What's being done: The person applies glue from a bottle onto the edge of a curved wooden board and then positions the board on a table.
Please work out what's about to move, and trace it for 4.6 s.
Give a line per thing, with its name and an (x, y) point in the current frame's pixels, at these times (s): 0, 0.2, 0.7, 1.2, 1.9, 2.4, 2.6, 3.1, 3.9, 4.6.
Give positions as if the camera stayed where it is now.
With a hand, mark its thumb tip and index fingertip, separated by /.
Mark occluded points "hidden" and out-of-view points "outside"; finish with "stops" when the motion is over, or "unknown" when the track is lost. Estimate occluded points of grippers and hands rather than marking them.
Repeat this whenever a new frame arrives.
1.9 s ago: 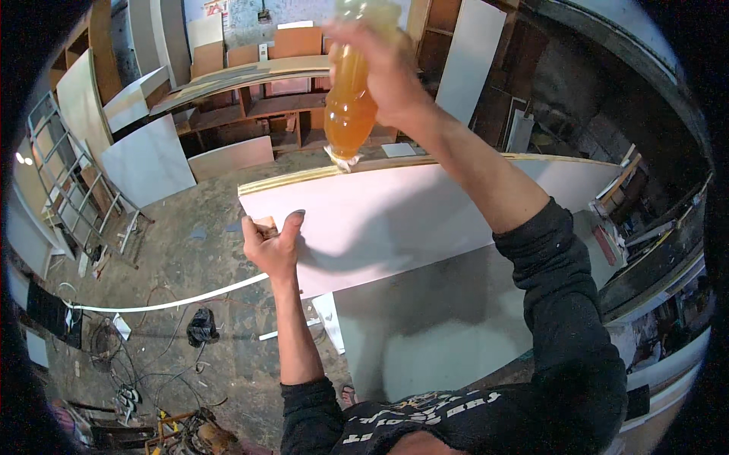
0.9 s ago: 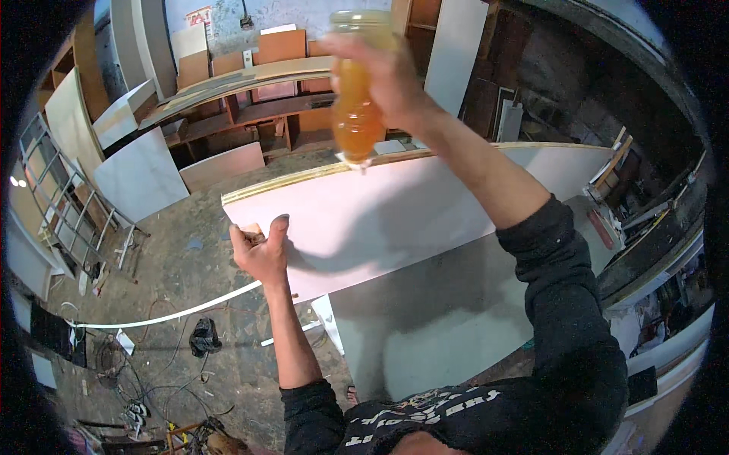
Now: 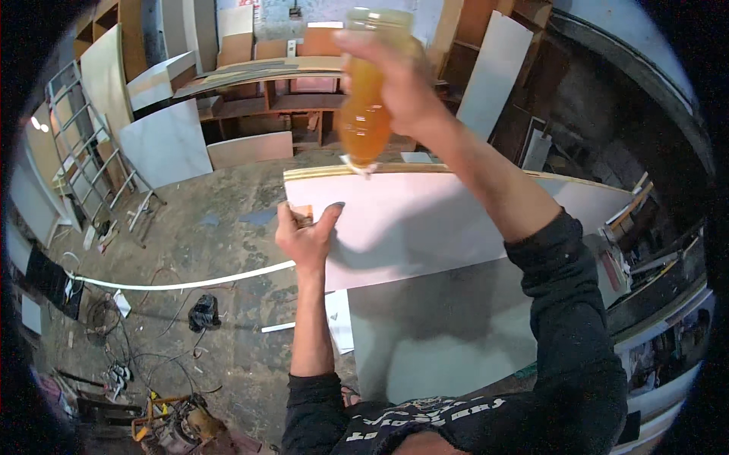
plastic bottle of amber glue: (369, 89) (247, 101) (496, 221) (517, 369) (526, 321) (530, 326) (569, 277) (614, 170) (618, 171) (597, 157)
long white laminated plywood board: (439, 222) (429, 227) (492, 216) (483, 214) (479, 213) (481, 222) (476, 219) (479, 222) (482, 224) (471, 225)
left hand: (339, 204)/(307, 210) (335, 204)/(302, 210) (304, 194)/(289, 199) (250, 182)/(247, 202) (214, 186)/(177, 178) (202, 206)/(186, 202) (197, 211)/(172, 206) (191, 218)/(170, 209) (193, 220)/(166, 216) (232, 212)/(213, 212)
right hand: (343, 53)/(340, 50) (191, 83)/(207, 76) (503, 212)/(479, 175) (541, 366)/(532, 363) (544, 313)/(533, 311) (546, 313)/(536, 311) (589, 272)/(582, 266) (624, 149)/(621, 147) (624, 151)/(622, 154) (604, 139)/(595, 135)

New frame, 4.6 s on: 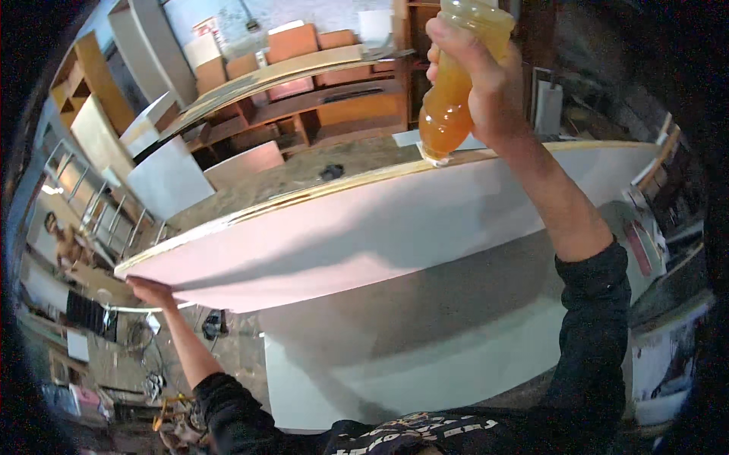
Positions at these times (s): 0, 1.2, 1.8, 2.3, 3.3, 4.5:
plastic bottle of amber glue: (458, 80) (446, 364) (406, 398) (412, 393) (392, 397) (412, 395)
long white laminated plywood board: (404, 222) (301, 251) (248, 263) (243, 264) (231, 268) (216, 267)
left hand: (136, 273)/(134, 272) (136, 265)/(154, 265) (154, 249)/(162, 247) stops
right hand: (441, 28)/(437, 34) (432, 344)/(435, 328) (385, 393)/(406, 362) (382, 388)/(405, 371) (365, 396)/(395, 381) (389, 393)/(418, 372)

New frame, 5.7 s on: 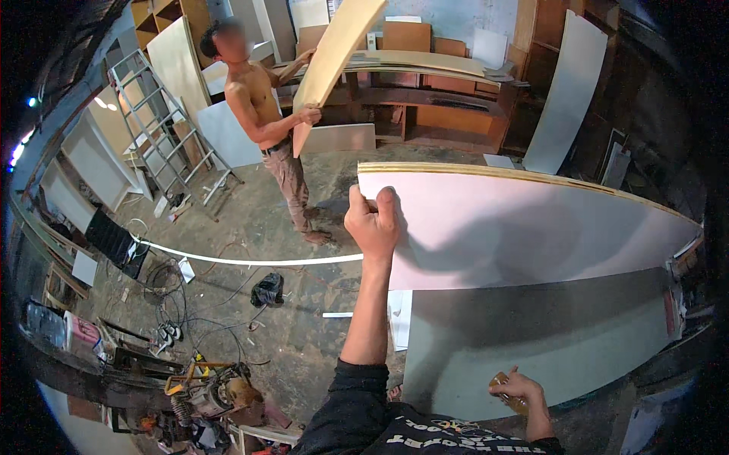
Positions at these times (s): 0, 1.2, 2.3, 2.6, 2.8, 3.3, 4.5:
plastic bottle of amber glue: (509, 394) (515, 394) (421, 381) (415, 373) (436, 373) (438, 399) (452, 405)
long white laminated plywood board: (524, 227) (539, 233) (463, 206) (480, 207) (493, 201) (488, 182) (513, 159)
left hand: (383, 187)/(373, 187) (379, 184)/(372, 189) (429, 194)/(406, 188) (428, 205)/(407, 192) (408, 189)/(398, 166) (404, 212)/(409, 197) (410, 218)/(425, 196)
right hand: (490, 390)/(506, 387) (489, 388)/(500, 377) (424, 373)/(462, 358) (415, 371)/(452, 360) (428, 376)/(456, 365) (421, 401)/(444, 398) (448, 400)/(463, 404)

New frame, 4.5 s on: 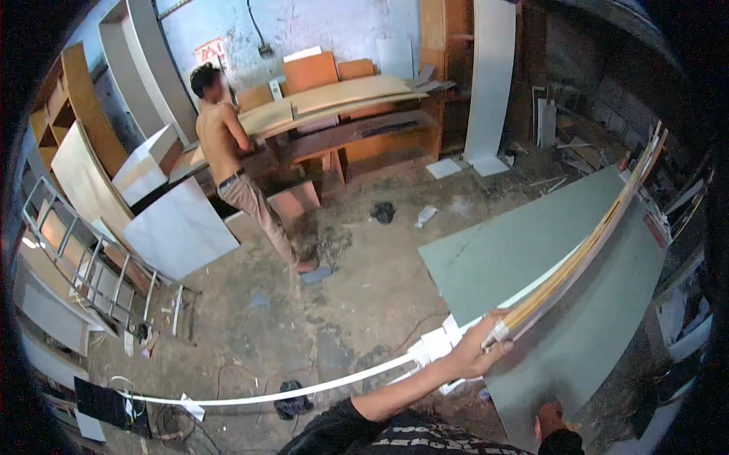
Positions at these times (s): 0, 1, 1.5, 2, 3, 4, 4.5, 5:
plastic bottle of amber glue: (544, 421) (559, 425) (559, 425) (559, 425) (562, 425) outside outside (541, 444)
long white laminated plywood board: (592, 253) (593, 273) (583, 253) (599, 281) (628, 336) (618, 311) stops
left hand: (508, 344)/(510, 313) (519, 375)/(530, 351) (491, 347)/(488, 342) (521, 390)/(521, 383) (545, 435)/(574, 393) outside/(573, 400) (549, 450)/(577, 397) (549, 451)/(574, 394)
right hand: (532, 416)/(543, 410) (453, 383)/(446, 377) (434, 375)/(437, 365) (460, 377)/(440, 375) (528, 411)/(536, 405) (549, 438)/(546, 428) (547, 452)/(544, 439) (555, 445)/(551, 427)

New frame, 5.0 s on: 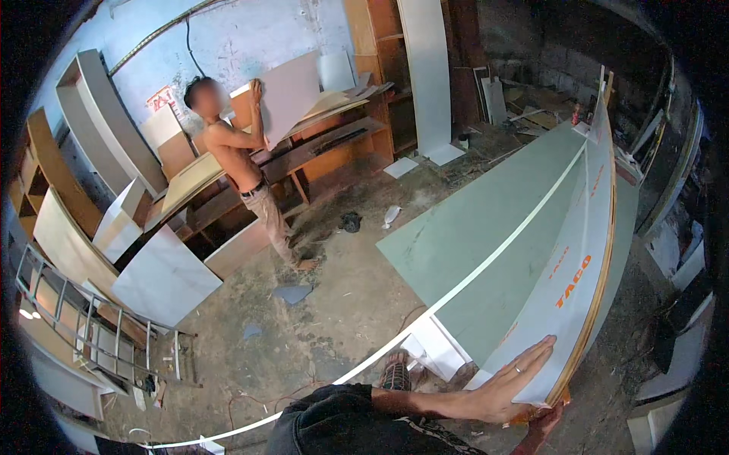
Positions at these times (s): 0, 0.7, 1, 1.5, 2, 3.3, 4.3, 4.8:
plastic bottle of amber glue: (549, 406) (570, 396) (573, 395) (571, 398) (567, 402) (578, 393) (645, 189) (642, 174)
left hand: (537, 410)/(548, 346) (523, 403)/(546, 347) (523, 404)/(548, 348) (526, 403)/(550, 349) (527, 409)/(549, 348) (526, 401)/(539, 344) (523, 351)/(541, 349) (510, 348)/(525, 353)
right hand: (564, 403)/(556, 387) (577, 394)/(576, 380) (578, 392)/(575, 378) (575, 398)/(573, 383) (574, 398)/(567, 385) (590, 391)/(586, 376) (653, 144)/(651, 148) (641, 129)/(643, 135)

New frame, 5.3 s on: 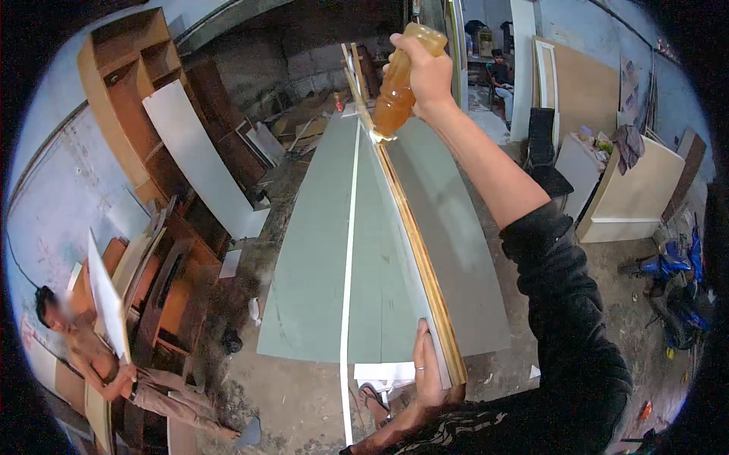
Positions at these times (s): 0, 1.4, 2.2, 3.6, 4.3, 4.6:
plastic bottle of amber glue: (403, 82) (500, 350) (473, 372) (499, 367) (554, 391) (581, 385)
long white laminated plywood board: (396, 210) (431, 236) (421, 245) (503, 270) (513, 287) (516, 283)
left hand: (429, 346)/(417, 329) (479, 368)/(439, 317) (439, 315)/(430, 254) (489, 237)/(507, 239) (501, 241)/(520, 226) (510, 236)/(526, 222)
right hand: (392, 44)/(394, 48) (497, 332)/(490, 318) (450, 390)/(465, 360) (480, 374)/(508, 352) (575, 392)/(581, 383) (605, 406)/(612, 386)

